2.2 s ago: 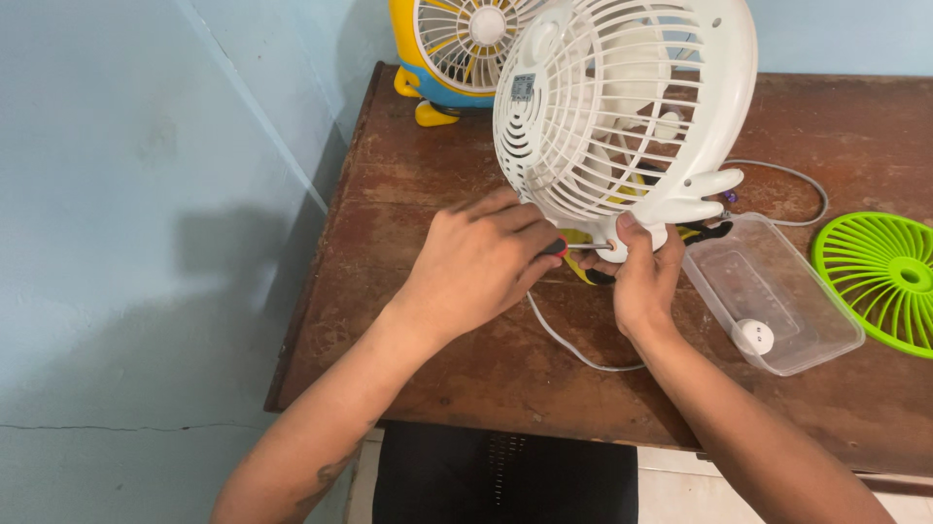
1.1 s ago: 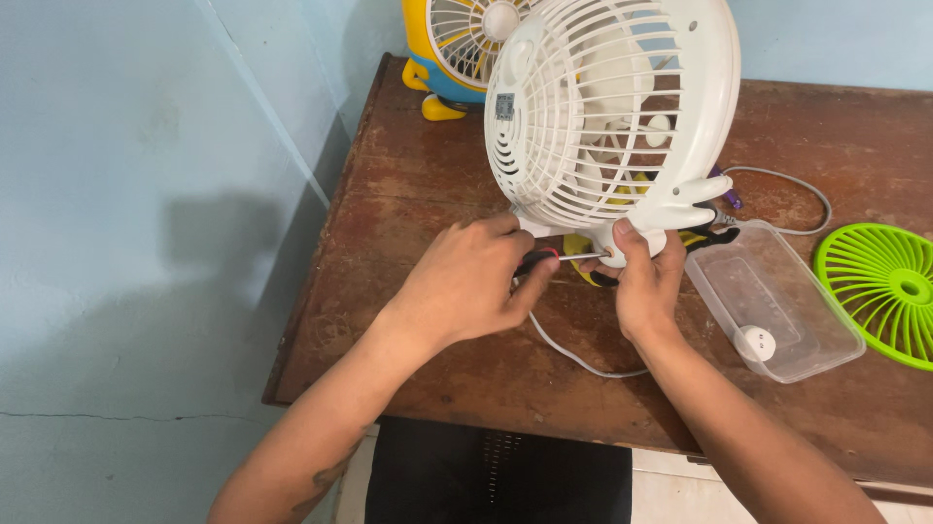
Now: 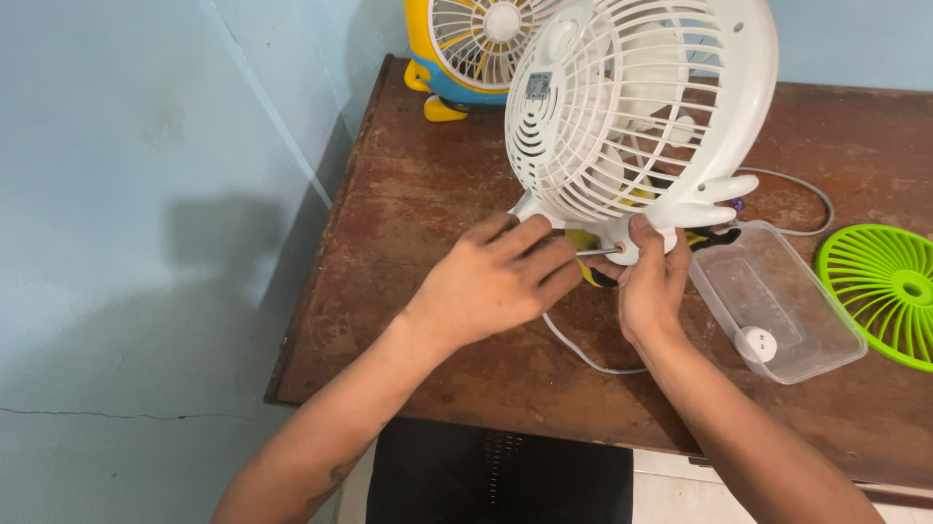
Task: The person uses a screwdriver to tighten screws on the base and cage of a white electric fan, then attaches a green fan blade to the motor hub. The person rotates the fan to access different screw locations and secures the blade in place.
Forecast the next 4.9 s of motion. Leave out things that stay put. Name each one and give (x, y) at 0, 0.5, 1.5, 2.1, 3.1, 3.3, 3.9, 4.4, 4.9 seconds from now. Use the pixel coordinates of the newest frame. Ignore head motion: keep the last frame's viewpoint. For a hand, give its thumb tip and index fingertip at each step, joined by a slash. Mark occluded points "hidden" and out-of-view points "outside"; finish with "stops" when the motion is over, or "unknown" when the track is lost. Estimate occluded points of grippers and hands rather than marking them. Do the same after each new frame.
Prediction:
white electric fan: (641, 111) (626, 110) (546, 182) (525, 183) (527, 179) (523, 183) (533, 175) (537, 178) (525, 180)
red and black screwdriver: (580, 253) (560, 260) (473, 279) (465, 344) (473, 334) (486, 332) (487, 313) (489, 318) (477, 314)
left hand: (554, 277)/(564, 268) (549, 280)/(542, 259) (483, 292)/(487, 252) (469, 359)/(463, 333) (464, 349)/(478, 330) (473, 348)/(485, 325) (477, 322)/(482, 300) (488, 332)/(480, 307) (472, 327)/(471, 308)
right hand: (641, 217)/(640, 202) (631, 220)/(633, 201) (536, 321)/(546, 280) (545, 325)/(598, 257) (561, 307)/(631, 262) (562, 322)/(620, 264) (605, 321)/(593, 269) (607, 325)/(597, 267) (585, 327)/(590, 271)

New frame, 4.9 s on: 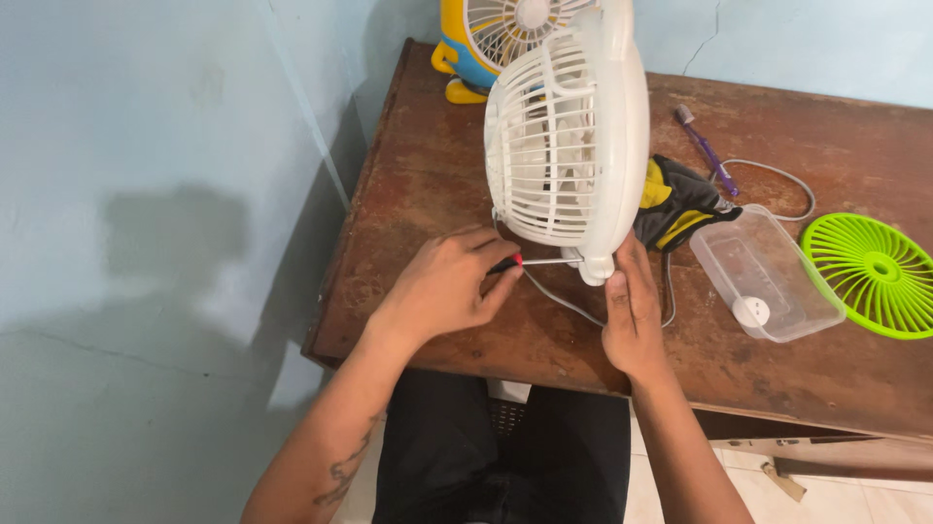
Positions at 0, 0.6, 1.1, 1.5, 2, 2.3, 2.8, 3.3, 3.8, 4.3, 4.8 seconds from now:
white electric fan: (571, 138) (558, 141) (554, 155) (575, 132) (575, 132) (575, 132) (556, 117) (532, 122) (556, 113) (563, 114) (569, 115)
red and black screwdriver: (518, 261) (456, 247) (429, 255) (529, 313) (726, 309) (701, 300) (516, 223) (435, 182) (454, 165) (469, 163) (479, 161)
round green fan grille: (880, 269) (880, 269) (880, 269) (880, 269) (851, 288) (903, 326) (687, 207) (564, 184) (562, 166) (566, 155) (565, 149)
clear plastic container: (767, 274) (767, 274) (767, 274) (767, 274) (753, 247) (796, 270) (779, 264) stops
left hand: (514, 272)/(512, 255) (439, 254)/(473, 215) (476, 242)/(453, 186) (559, 274)/(526, 237) (744, 321)/(773, 292) (715, 308)/(750, 269) (556, 199)/(474, 117) (499, 185)/(429, 86) (525, 184)/(447, 66) (528, 172)/(455, 66) (524, 161)/(456, 66)
right hand: (615, 272)/(616, 228) (571, 279)/(593, 233) (537, 298)/(534, 258) (851, 277)/(850, 270) (843, 302)/(932, 321) outside (774, 196)/(807, 155) (629, 153)/(636, 117) (630, 145)/(645, 110) (594, 149)/(680, 79) (582, 157)/(685, 79)

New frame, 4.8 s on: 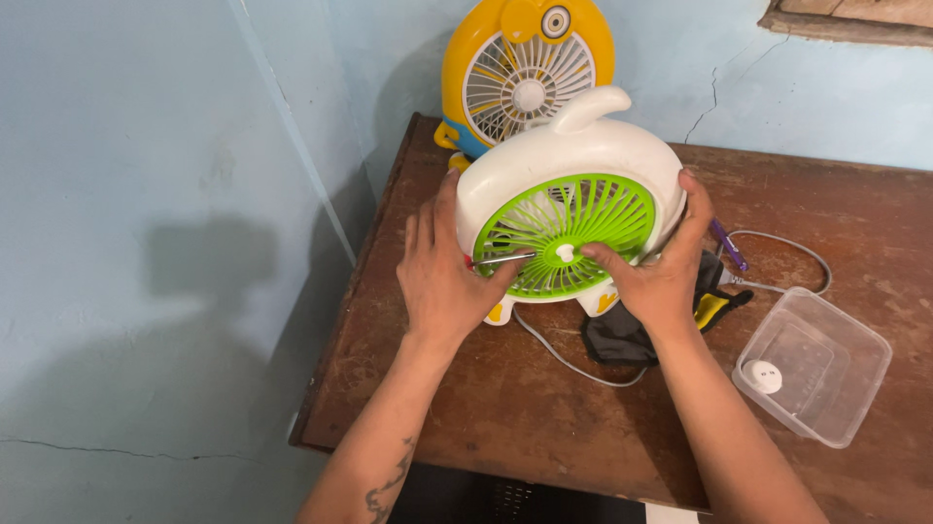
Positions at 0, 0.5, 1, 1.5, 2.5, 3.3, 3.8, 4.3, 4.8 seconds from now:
red and black screwdriver: (475, 262) (480, 282) (597, 378) (450, 285) (434, 269) (446, 285) stops
small round white cap: (761, 376) (762, 371) (763, 366) (602, 278) (566, 257) (577, 257) stops
left hand: (522, 258)/(449, 173) (532, 269)/(445, 188) (631, 366)/(638, 322) (494, 265)/(428, 196) (487, 265)/(453, 206) (499, 274)/(463, 220) (504, 280)/(457, 215) stops
right hand: (583, 249)/(686, 177) (674, 273)/(704, 229) (769, 385)/(761, 353) (575, 299)/(598, 255) (573, 246)/(578, 280) (573, 262)/(611, 255) (575, 261)/(596, 249) (599, 245)/(588, 277) (573, 269)/(598, 243)

